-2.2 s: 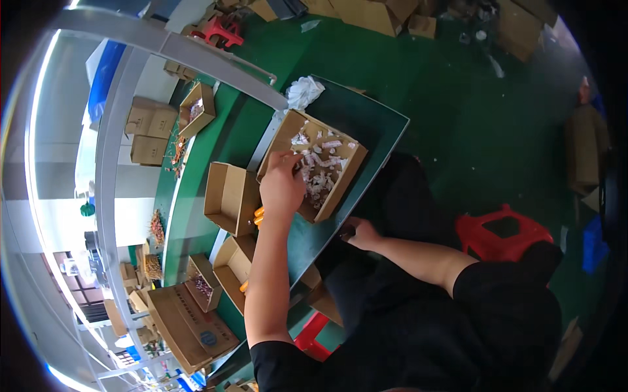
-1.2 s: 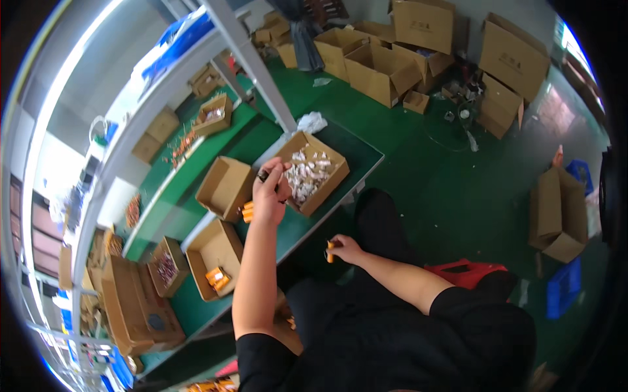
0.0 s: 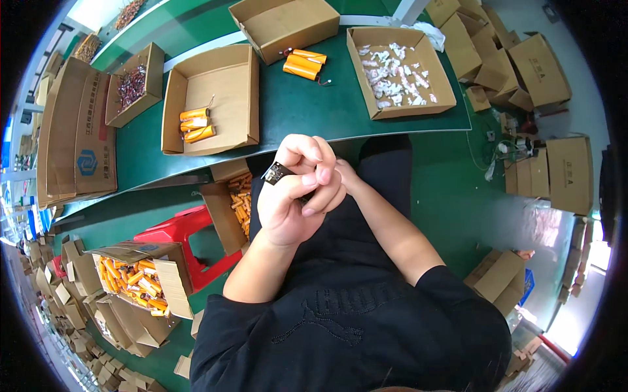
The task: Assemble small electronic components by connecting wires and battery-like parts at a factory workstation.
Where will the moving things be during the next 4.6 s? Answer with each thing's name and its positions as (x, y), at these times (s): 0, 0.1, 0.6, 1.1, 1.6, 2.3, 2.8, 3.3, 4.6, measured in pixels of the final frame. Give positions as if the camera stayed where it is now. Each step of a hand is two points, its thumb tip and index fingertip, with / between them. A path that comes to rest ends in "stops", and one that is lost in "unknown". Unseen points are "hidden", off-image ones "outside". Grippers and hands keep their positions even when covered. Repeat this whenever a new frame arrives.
small black circuit board: (277, 174) (277, 174) (279, 174) (291, 180) (297, 203) (287, 205) (286, 200) (300, 214) (311, 219)
orange battery with wire lead: hidden hidden hidden (344, 174) (352, 187) (338, 215) (348, 201) (345, 209) (344, 215)
left hand: (315, 179)/(313, 149) (315, 180)/(313, 149) (313, 183)/(317, 150) (326, 185)/(319, 167) (334, 204)/(329, 192) (324, 203)/(327, 197) (305, 192)/(317, 184) (298, 181)/(303, 153) (308, 189)/(314, 164)
right hand: (328, 163)/(322, 164) (328, 163)/(321, 164) (324, 163)/(319, 163) (341, 162)/(331, 162) (335, 194)/(337, 181) (327, 212)/(326, 201) (330, 205)/(329, 201) (324, 213)/(327, 212) (324, 219)/(327, 221)

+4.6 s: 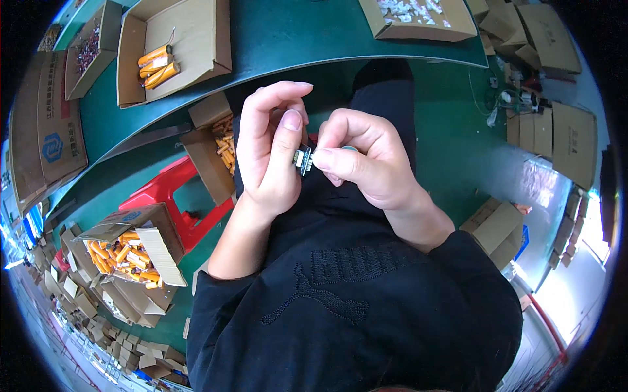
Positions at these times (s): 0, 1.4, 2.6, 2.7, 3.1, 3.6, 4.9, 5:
small black circuit board: (303, 160) (299, 139) (161, 171) (138, 199) (139, 253) (171, 230) (311, 154) (269, 126)
orange battery with wire lead: (348, 152) (350, 144) (282, 173) (260, 178) hidden hidden hidden hidden
left hand: (296, 118)/(303, 84) (288, 112)/(306, 91) (171, 150)/(172, 135) (147, 181)/(142, 157) (147, 250)/(127, 223) (195, 240)/(195, 215) (361, 137)/(344, 65) (314, 130)/(302, 63)
right hand: (320, 159)/(325, 161) (316, 150)/(315, 149) (269, 175)/(251, 154) (248, 176)/(236, 154) (197, 167)/(199, 136) (423, 243)/outside unknown

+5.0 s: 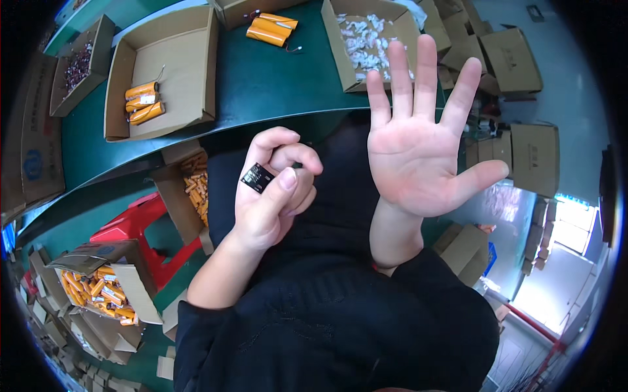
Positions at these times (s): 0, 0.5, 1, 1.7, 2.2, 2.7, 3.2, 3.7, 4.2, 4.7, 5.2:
small black circuit board: (259, 179) (274, 182) (324, 197) (328, 217) (321, 196) (316, 226) (305, 206) (321, 223) (291, 223) (295, 207) (337, 181)
left hand: (299, 185)/(287, 123) (319, 201)/(301, 135) (366, 229)/(356, 192) (392, 231)/(357, 209) (375, 203)/(345, 200) (371, 229)/(345, 213) (355, 199)/(336, 201) (372, 231)/(356, 196) (343, 210)/(334, 187) (339, 178)/(338, 164) (391, 223)/(353, 180)
right hand: (505, 169)/(469, 64) (446, 304)/(502, 143) (439, 344)/(532, 232) (480, 329)/(539, 183) unknown

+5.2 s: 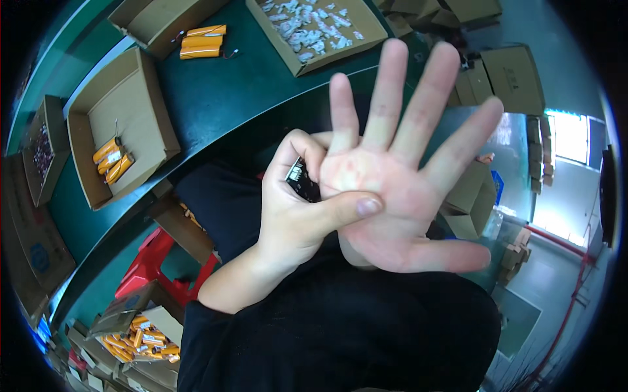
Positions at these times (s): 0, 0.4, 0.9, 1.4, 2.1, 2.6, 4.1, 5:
small black circuit board: (302, 180) (309, 172) (245, 179) (268, 180) (280, 251) (297, 245) (305, 266) (297, 245)
left hand: (368, 205)/(319, 173) (367, 174)/(325, 157) (310, 149)/(263, 150) (355, 182)/(299, 161) (283, 251)/(296, 225) (333, 248)/(332, 230) (339, 222)/(338, 212) (338, 236)/(340, 225)
right hand: (494, 255)/(487, 95) (481, 195)/(447, 71) (468, 133)/(389, 30) (460, 176)/(404, 77) (465, 189)/(411, 83) (459, 262)/(425, 102) (491, 198)/(446, 85) (480, 172)/(431, 75)

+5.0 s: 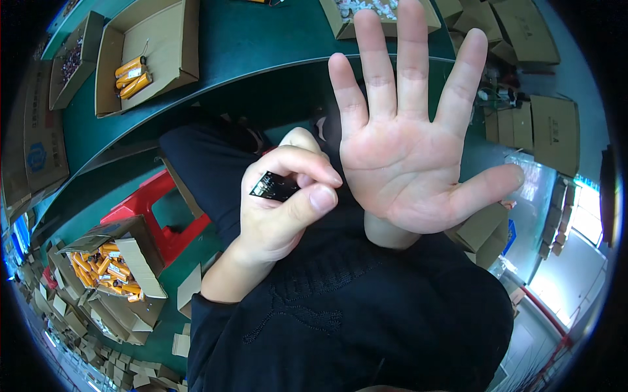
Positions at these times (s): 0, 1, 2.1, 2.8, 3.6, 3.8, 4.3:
small black circuit board: (274, 187) (192, 235) (200, 256) (204, 252) (203, 257) (204, 256) (187, 221)
left hand: (328, 193)/(334, 180) (259, 201)/(239, 187) (252, 193)/(233, 184) (251, 189)/(233, 180) (258, 197)/(243, 188) (262, 196)/(249, 186) (243, 209)/(231, 183)
right hand: (519, 171)/(476, 32) (363, 361)/(509, 248) (306, 341)/(305, 300) (304, 313)/(293, 285) (364, 255)/(385, 156) (418, 214)/(440, 112) (389, 263)/(398, 144)

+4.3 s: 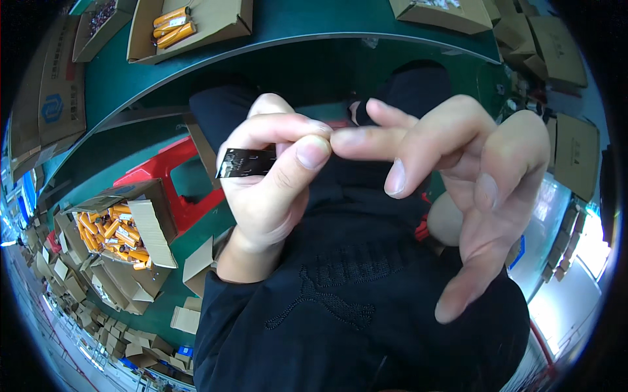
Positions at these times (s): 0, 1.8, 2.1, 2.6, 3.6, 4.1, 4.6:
small black circuit board: (246, 163) (244, 223) (245, 223) (247, 221) (247, 169) (250, 196) (266, 207)
left hand: (323, 156)/(315, 124) (309, 153)/(304, 140) (310, 161)/(308, 148) (315, 167)/(313, 154) (319, 194)/(306, 170) (332, 190)/(317, 170) (350, 186)/(341, 160)
right hand: (470, 234)/(505, 111) (372, 287)/(415, 276) (386, 285)/(435, 271) (395, 286)/(437, 267) (437, 280)/(491, 205) (418, 287)/(480, 239) (390, 203)/(449, 199)

